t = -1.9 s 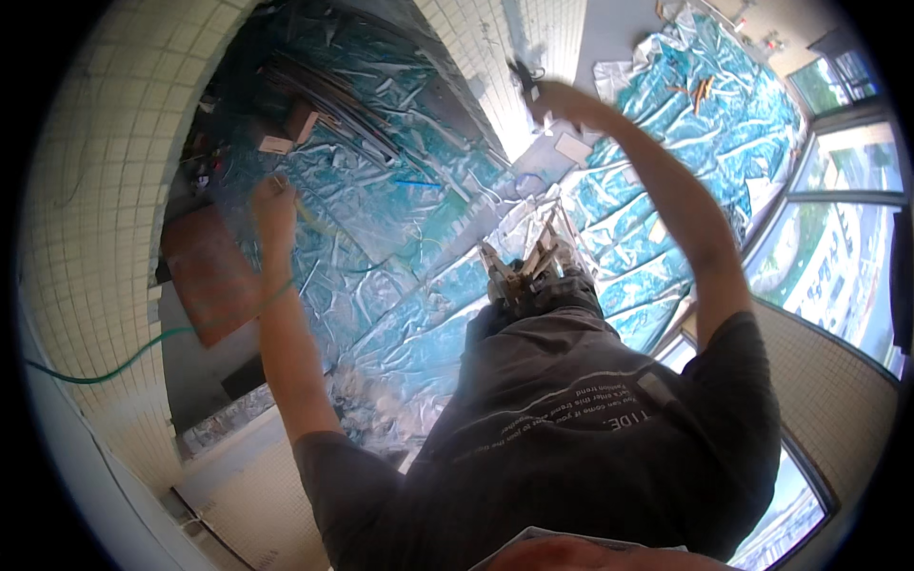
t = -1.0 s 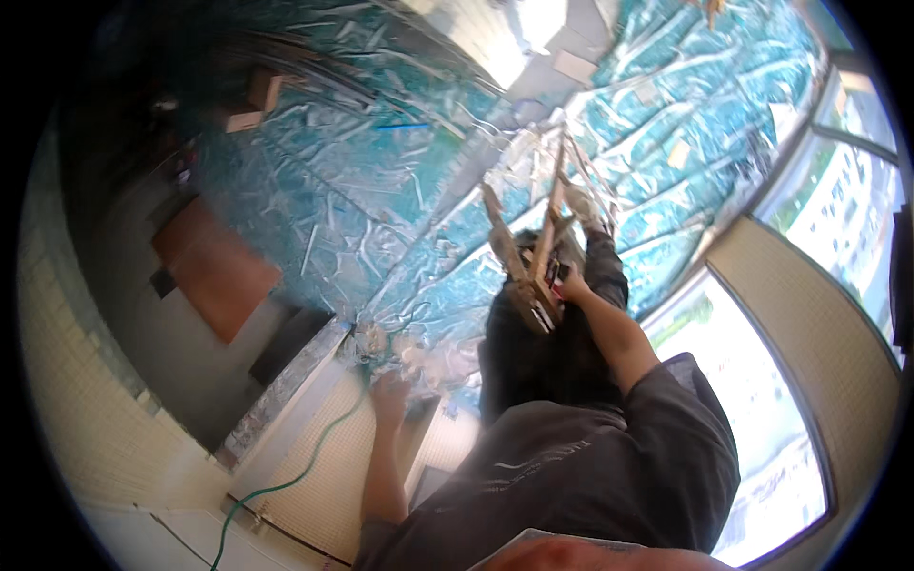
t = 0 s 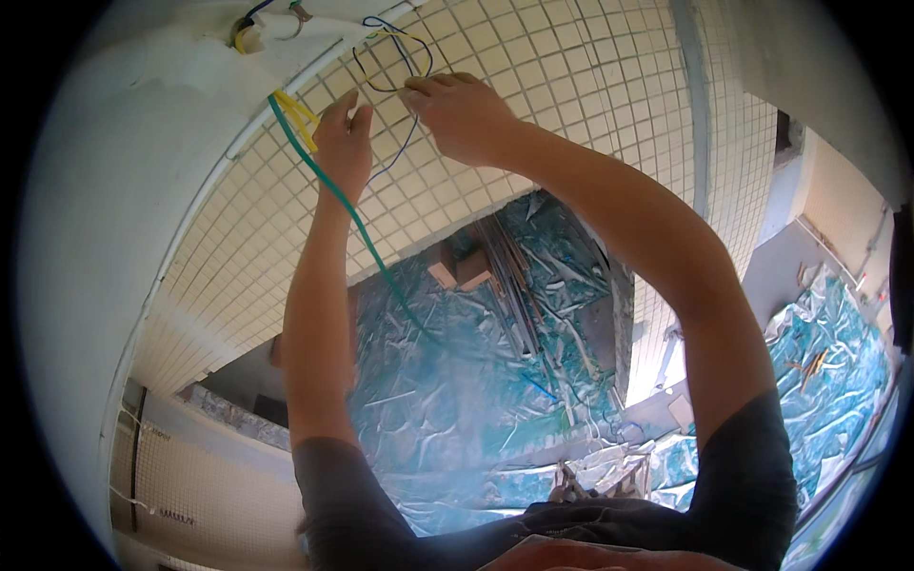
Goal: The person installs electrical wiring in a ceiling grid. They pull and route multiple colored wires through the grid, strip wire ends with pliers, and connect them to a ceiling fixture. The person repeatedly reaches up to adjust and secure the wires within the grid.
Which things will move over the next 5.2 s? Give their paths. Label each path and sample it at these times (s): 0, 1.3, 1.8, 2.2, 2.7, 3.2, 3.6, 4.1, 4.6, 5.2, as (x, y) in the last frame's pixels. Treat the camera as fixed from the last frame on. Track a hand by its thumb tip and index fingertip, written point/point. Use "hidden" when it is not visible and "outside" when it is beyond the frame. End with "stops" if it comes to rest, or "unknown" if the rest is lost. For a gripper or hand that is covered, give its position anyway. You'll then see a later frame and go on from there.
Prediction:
long green wire: (364, 236) (364, 236) (364, 236) (364, 236) (364, 236) (364, 236) (364, 236) (364, 236) (688, 111) (361, 53)
bunch of blue and yellow wires: (400, 64) (395, 171) (385, 152) (378, 159) (385, 149) (409, 134) (421, 147) (430, 157) (419, 134) (435, 137)
left hand: (369, 108)/(357, 97) (387, 115)/(376, 80) (392, 128)/(392, 132) (430, 201)/(436, 184) (350, 178)/(348, 159) (363, 44)/(371, 46) (375, 40)/(379, 42) (400, 53)/(406, 55) (379, 51)/(381, 59) (420, 103)/(413, 107)
right hand: (428, 109)/(414, 91) (409, 191)/(422, 185) (434, 195)/(409, 180) (388, 69)/(382, 39) (397, 58)/(392, 31) (408, 61)/(387, 42) (413, 56)/(392, 39) (367, 47)/(376, 52) (414, 83)/(411, 78) (389, 60)/(398, 58)

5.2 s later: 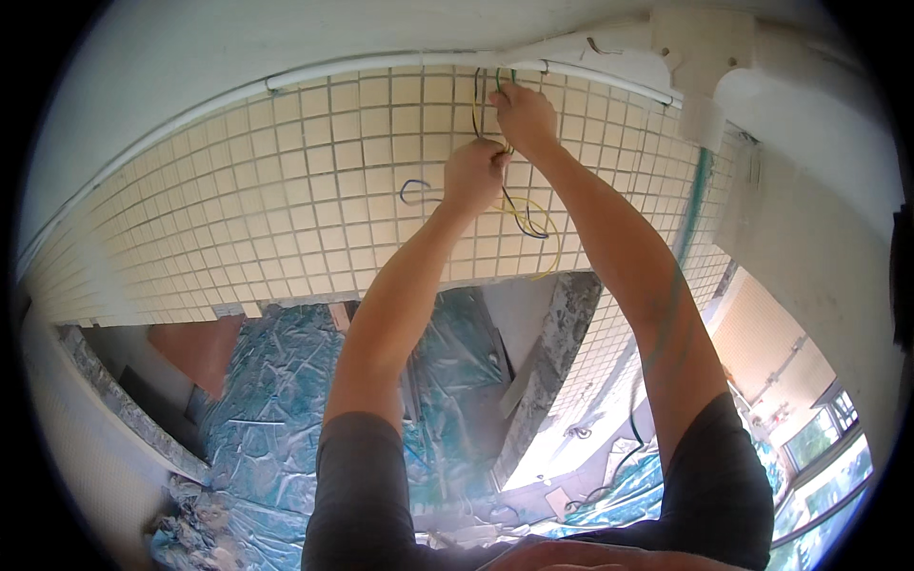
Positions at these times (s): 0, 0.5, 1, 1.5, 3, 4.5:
long green wire: (513, 79) (519, 142) (526, 285) (572, 290) (579, 211) (579, 211)
bunch of blue and yellow wires: (507, 193) (493, 225) (502, 170) (505, 169) (474, 173) (458, 233)
left hand: (504, 153)/(493, 152) (482, 176)/(477, 179) (507, 314)/(510, 317) (447, 318)/(450, 306) (456, 96)/(440, 88) (403, 269)/(410, 267)
right hand: (496, 96)/(499, 99) (530, 237)/(516, 235) (506, 121)/(510, 126) (517, 368)/(519, 367) (563, 559)/(565, 558) (733, 154)/(711, 144)

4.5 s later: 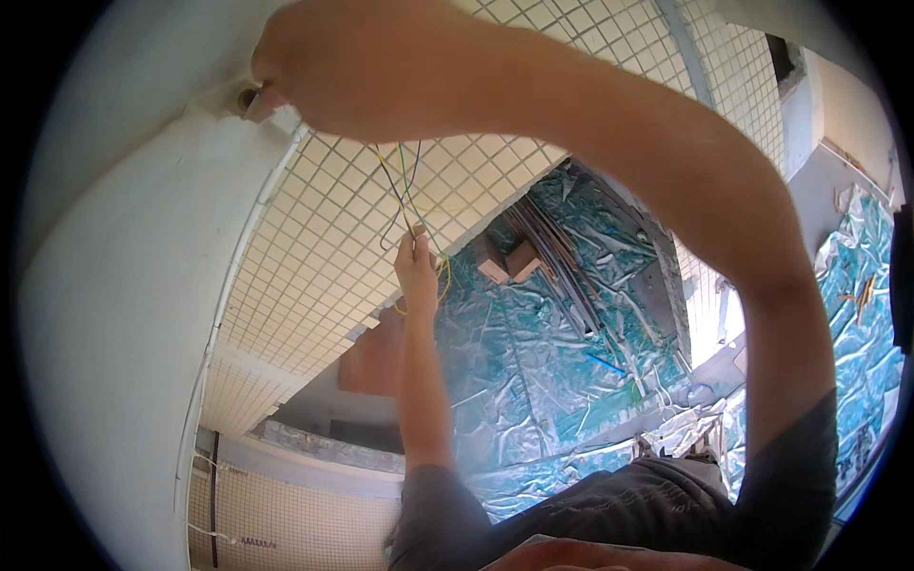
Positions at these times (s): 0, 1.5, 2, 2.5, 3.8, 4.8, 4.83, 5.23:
bunch of blue and yellow wires: (403, 207) (380, 198) (380, 198) (380, 198) (420, 151) (416, 170) (419, 179) (447, 141)
left hand: (422, 238)/(429, 232) (440, 243)/(418, 230) (371, 170)/(358, 167) (359, 151)/(343, 152) (357, 153)/(340, 151) (359, 154)/(342, 152) stops
right hand: (333, 78)/(342, 75) (286, 76)/(283, 71) unknown

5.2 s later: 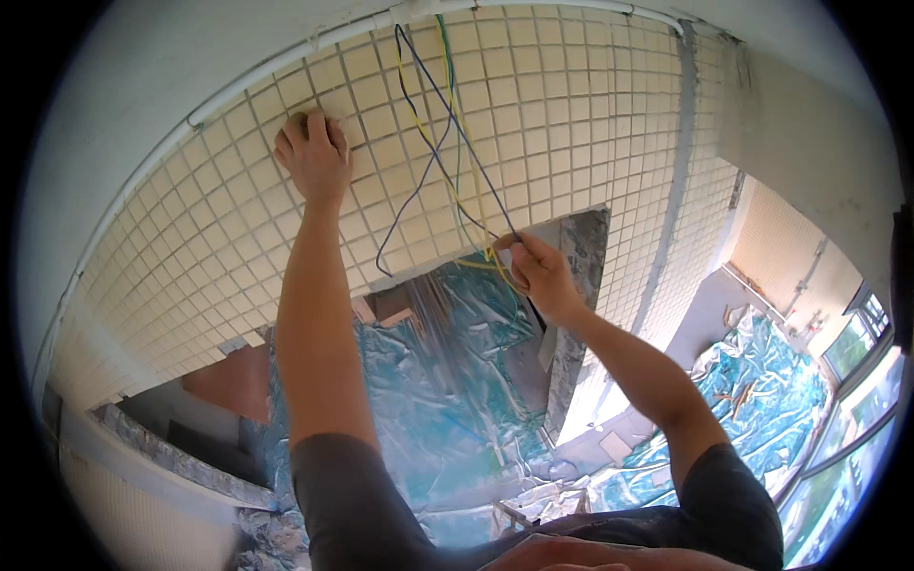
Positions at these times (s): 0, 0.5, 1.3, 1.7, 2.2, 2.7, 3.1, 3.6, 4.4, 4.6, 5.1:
long green wire: (456, 121) (456, 121) (437, 195) (427, 238) (487, 240) (598, 279) (521, 239) (452, 166) (442, 137) (465, 146) (487, 162)
bunch of blue and yellow wires: (450, 157) (416, 177) (446, 186) (450, 248) (455, 207) (363, 309) (416, 216) (445, 137) (422, 142) (427, 152) (442, 156)
left hand: (336, 122)/(323, 112) (380, 82)/(379, 96) (465, 342)/(464, 333) (482, 408)/(481, 400) (525, 422)/(514, 405) (373, 445)/(372, 435) (448, 456)/(438, 440) (324, 270)/(322, 261) (395, 71)/(390, 58) (391, 73)/(387, 58) (407, 72)/(397, 52)
right hand: (513, 246)/(497, 250) (479, 284)/(470, 272) (547, 269)/(541, 259) (532, 291)/(521, 296) (496, 318)/(479, 331) (603, 323)/(596, 314) (603, 349)/(610, 312) (578, 153)/(576, 127) (435, 31)/(452, 23) (449, 38)/(452, 33) (467, 24)/(467, 23)

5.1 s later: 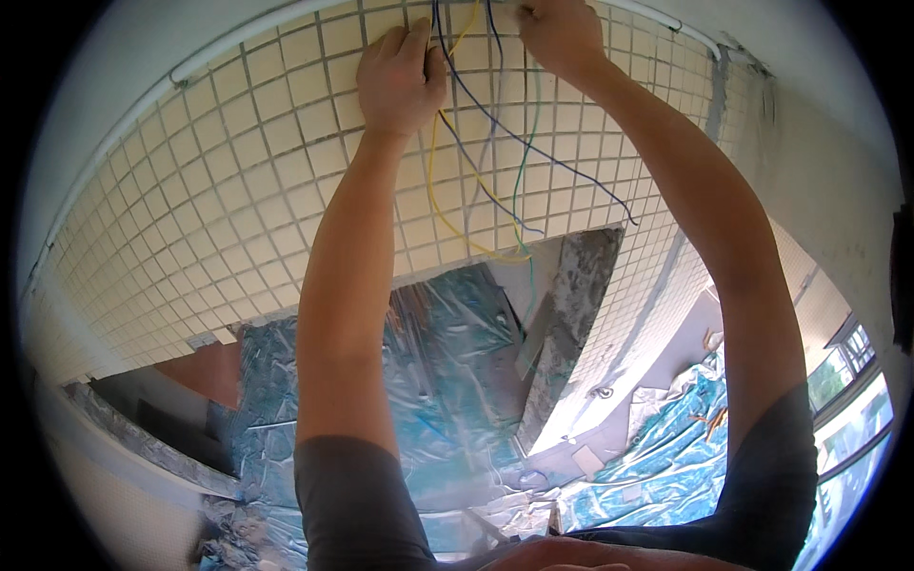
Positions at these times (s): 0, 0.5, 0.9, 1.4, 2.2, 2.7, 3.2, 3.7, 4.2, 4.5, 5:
long green wire: (523, 164) (574, 90) (660, 237) (607, 270) (572, 298) (582, 324) (627, 307) (602, 375) (490, 203) (562, 363) (501, 358)
bunch of blue and yellow wires: (464, 150) (484, 151) (442, 187) (455, 154) (444, 234) (443, 269) (366, 249) (388, 226) (385, 234) (404, 219) (393, 218)
left hand: (436, 47)/(429, 22) (426, 54)/(421, 34) (414, 58)/(418, 26) (440, 26)/(437, 14) (437, 159)/(458, 160) (457, 320)/(474, 313) (371, 339)/(359, 316) (403, 332)/(394, 326) (397, 325)/(387, 323) (427, 320)/(419, 318) (411, 340)/(400, 337)
right hand: (517, 3)/(514, 4) (590, 111)/(567, 108) (704, 346)/(695, 337) (665, 475)/(657, 471) (640, 516)/(635, 509) (647, 528)/(645, 526) (678, 535)/(677, 531) (675, 542)/(673, 544) outside outside (646, 559)/(652, 555)

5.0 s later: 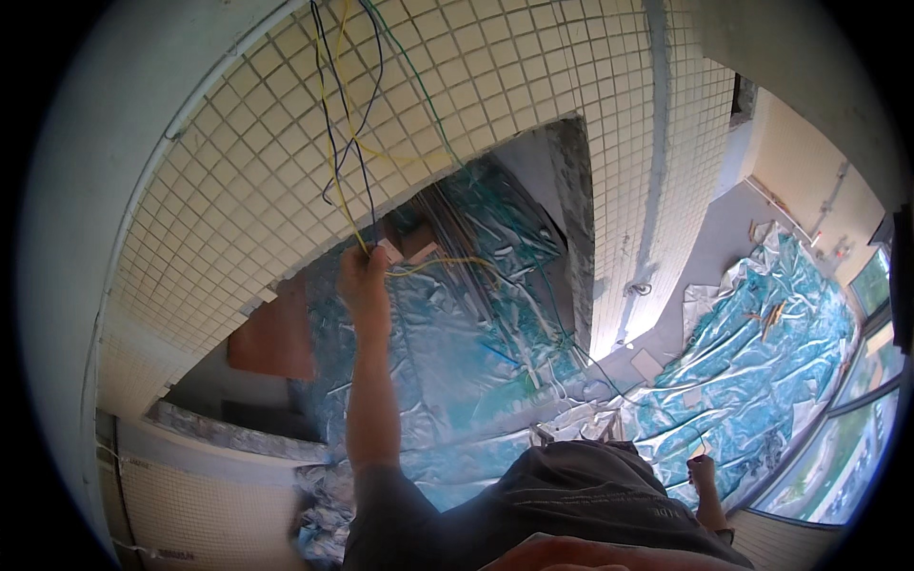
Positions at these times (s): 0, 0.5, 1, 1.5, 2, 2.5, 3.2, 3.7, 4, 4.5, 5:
long green wire: (521, 264) (427, 181) (427, 181) (427, 181) (427, 181) (362, 114) (284, 167) (434, 97) (452, 62) (506, 83) (617, 205)
bunch of blue and yellow wires: (347, 164) (329, 194) (298, 225) (304, 247) (372, 130) (386, 96) (415, 103) (465, 81) (478, 70) (493, 79) (389, 105)
left hand: (379, 247)/(373, 247) (351, 290)/(339, 279) (312, 355)/(304, 338) (325, 398)/(323, 389) (320, 265)/(287, 223) (303, 134)/(266, 125) (300, 137)/(268, 128) (298, 138)/(268, 128) (301, 139)/(270, 129) (299, 143)/(267, 131) (382, 285)/(374, 279)
right hand: (684, 466)/(690, 462) (674, 444)/(682, 433) (668, 391)/(670, 385) (604, 236)/(604, 216) (421, 54)/(428, 40) outside outside/(331, 1) (462, 54)/(451, 38) (511, 79)/(506, 54) (561, 133)/(549, 129) (652, 267)/(646, 265)

